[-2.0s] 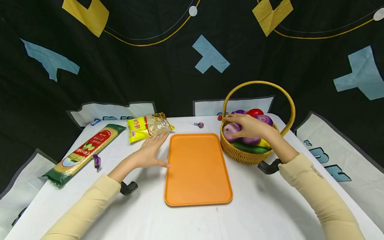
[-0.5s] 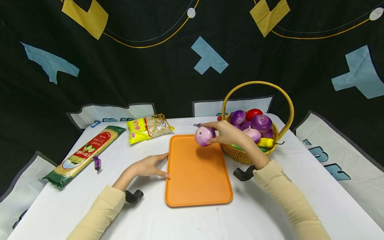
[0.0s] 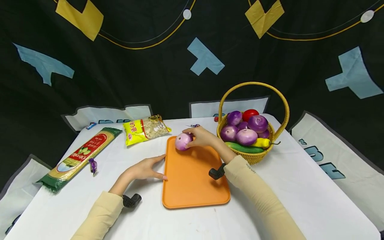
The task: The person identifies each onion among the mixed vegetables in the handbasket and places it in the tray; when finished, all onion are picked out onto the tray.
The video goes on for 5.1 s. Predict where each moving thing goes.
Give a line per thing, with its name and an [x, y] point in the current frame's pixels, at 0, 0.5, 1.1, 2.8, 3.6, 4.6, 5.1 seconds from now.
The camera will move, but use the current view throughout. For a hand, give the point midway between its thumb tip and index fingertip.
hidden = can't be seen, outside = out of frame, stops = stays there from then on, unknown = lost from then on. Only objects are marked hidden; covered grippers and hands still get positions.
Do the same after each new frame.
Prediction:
pale purple onion: [184, 141] [175, 140] stops
light purple onion: [247, 137] [247, 137] [247, 137] [230, 133] [195, 137] stops
right hand: [180, 139] [172, 136] [189, 136] [224, 135] [189, 138] [215, 144] [245, 127]

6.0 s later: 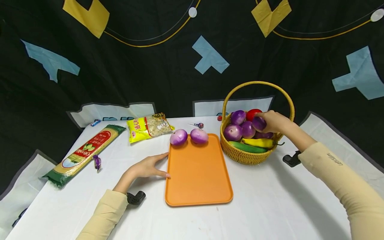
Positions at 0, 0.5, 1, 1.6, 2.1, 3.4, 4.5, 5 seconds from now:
purple and white onion: [260, 123] [251, 122] [212, 145] [187, 150] stops
dark purple onion: [238, 117] [238, 117] [238, 117] [238, 117] [238, 117] [237, 117] [236, 125] [216, 138]
right hand: [251, 125] [243, 126] [206, 146] [183, 150] [196, 148] [230, 117] [231, 123] [213, 138]

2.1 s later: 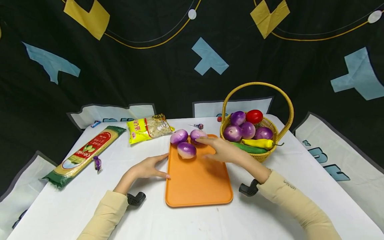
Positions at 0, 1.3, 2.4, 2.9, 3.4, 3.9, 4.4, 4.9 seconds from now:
dark purple onion: [238, 118] [237, 118] [236, 125] [216, 139] [206, 152] [213, 158] [211, 153] [211, 153]
right hand: [196, 148] [229, 118] [230, 124] [213, 138] [200, 151] [201, 148] [213, 137] [226, 130]

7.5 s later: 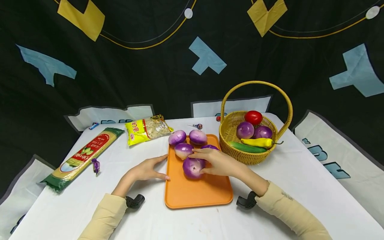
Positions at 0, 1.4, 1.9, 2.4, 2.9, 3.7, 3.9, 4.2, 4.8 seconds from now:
round purple onion: [245, 131] [245, 131] [244, 131] [240, 129] [231, 131] [217, 169] stops
right hand: [191, 165] [236, 131] [238, 133] [231, 130] [225, 132] [213, 169] [211, 167] [211, 168] [235, 140]

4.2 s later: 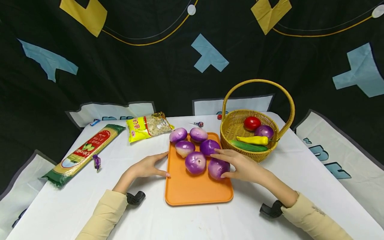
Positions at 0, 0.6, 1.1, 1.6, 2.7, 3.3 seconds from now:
right hand: [212, 166] [236, 139] [255, 135] [257, 133] [253, 129] unknown

